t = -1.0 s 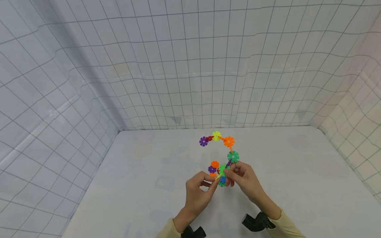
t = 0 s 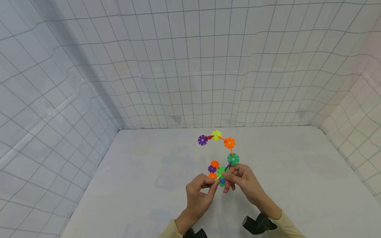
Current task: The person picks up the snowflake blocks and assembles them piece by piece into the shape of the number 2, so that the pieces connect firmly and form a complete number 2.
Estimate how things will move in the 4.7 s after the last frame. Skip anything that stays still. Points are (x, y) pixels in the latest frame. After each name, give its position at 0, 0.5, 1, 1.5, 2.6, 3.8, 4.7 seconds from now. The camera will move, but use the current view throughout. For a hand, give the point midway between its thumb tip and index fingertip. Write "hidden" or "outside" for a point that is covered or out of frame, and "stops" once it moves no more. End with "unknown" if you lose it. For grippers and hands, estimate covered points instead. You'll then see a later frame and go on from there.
curved multicolored snowflake block chain: (230, 143) (226, 140) (225, 139) (225, 139) (237, 131) stops
yellow snowflake block: (219, 177) (219, 177) (217, 176) (218, 177) (228, 168) (231, 170) (231, 170)
left hand: (211, 183) (213, 182) (212, 180) (212, 181) (206, 174) (215, 182) (209, 178)
right hand: (219, 176) (219, 173) (215, 173) (213, 175) (225, 166) stops

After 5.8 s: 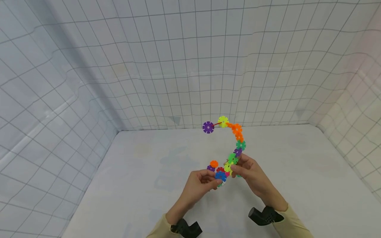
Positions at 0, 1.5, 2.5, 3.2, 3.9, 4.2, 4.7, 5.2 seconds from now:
curved multicolored snowflake block chain: (237, 130) (231, 132) (229, 134) (229, 135) (229, 135) (228, 135) (231, 130) (238, 131)
yellow snowflake block: (228, 167) (224, 170) (224, 172) (222, 172) (222, 173) (222, 173) (227, 167) (226, 168)
right hand: (224, 163) (219, 167) (219, 170) (218, 172) (217, 173) (217, 173) (223, 167) (222, 166)

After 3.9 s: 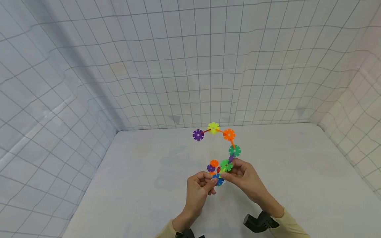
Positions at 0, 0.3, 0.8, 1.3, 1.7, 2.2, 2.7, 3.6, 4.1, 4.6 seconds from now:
curved multicolored snowflake block chain: (229, 134) (228, 135) (231, 129) (238, 130) (233, 133) (236, 128) (234, 128) (235, 131) (242, 127) (245, 131)
yellow snowflake block: (222, 173) (222, 173) (227, 167) (226, 168) (223, 171) (227, 167) (228, 168) (226, 170) (230, 166) (227, 166)
right hand: (217, 173) (217, 172) (223, 167) (222, 166) (219, 170) (223, 166) (224, 164) (220, 166) (225, 163) (224, 165)

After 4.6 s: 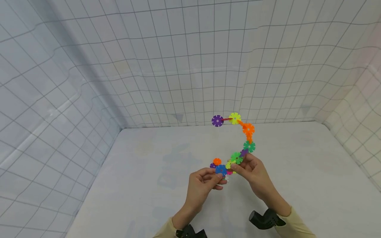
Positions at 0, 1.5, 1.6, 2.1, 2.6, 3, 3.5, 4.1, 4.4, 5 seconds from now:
curved multicolored snowflake block chain: (248, 130) (246, 134) (246, 134) (243, 131) (251, 133) (240, 132) (232, 137) (239, 132) (236, 133) (236, 135)
yellow snowflake block: (230, 165) (226, 169) (226, 169) (228, 167) (228, 166) (227, 169) (222, 175) (224, 179) (215, 168) (221, 170)
blue snowflake block: (221, 171) (219, 171) (219, 171) (221, 173) (217, 175) (215, 180) stops
right hand: (227, 164) (223, 168) (223, 168) (224, 165) (226, 164) (225, 166) (220, 171) (223, 167) stops

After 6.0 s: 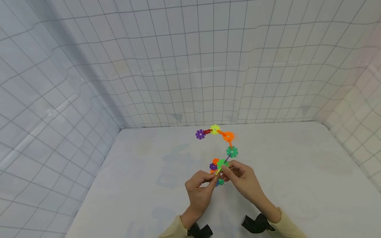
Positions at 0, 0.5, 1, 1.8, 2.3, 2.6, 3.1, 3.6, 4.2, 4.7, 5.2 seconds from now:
curved multicolored snowflake block chain: (229, 136) (232, 136) (235, 130) (237, 128) (237, 129) (233, 130) (231, 130) (235, 127) (235, 129) (241, 126) (246, 125)
yellow snowflake block: (218, 173) (219, 172) (225, 167) (227, 166) (226, 165) (224, 167) (224, 168) (227, 165) (225, 167) (228, 162) (232, 160)
blue snowflake block: (217, 182) (217, 182) (214, 181) (217, 176) (220, 173) (220, 173) (221, 174) (221, 174) (220, 171) (220, 172) (212, 178)
right hand: (216, 170) (214, 172) (220, 167) (223, 166) (221, 164) (219, 167) (220, 167) (222, 164) (221, 166) (224, 163) (227, 160)

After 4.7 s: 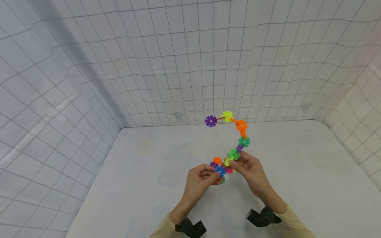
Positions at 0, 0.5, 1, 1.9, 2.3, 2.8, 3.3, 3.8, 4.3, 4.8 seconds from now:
curved multicolored snowflake block chain: (241, 125) (247, 123) (243, 124) (247, 123) (247, 124) (243, 125) (242, 126) (238, 128) (232, 128) (228, 125)
blue snowflake block: (220, 171) (212, 177) stops
green snowflake block: (222, 179) (222, 179) (220, 177) (220, 169) (222, 168) (221, 169) (222, 168) (222, 170) (224, 172) (221, 169)
right hand: (224, 162) (228, 159) (226, 160) (229, 159) (227, 159) (224, 161) (223, 161) (222, 165) (221, 165) (217, 172)

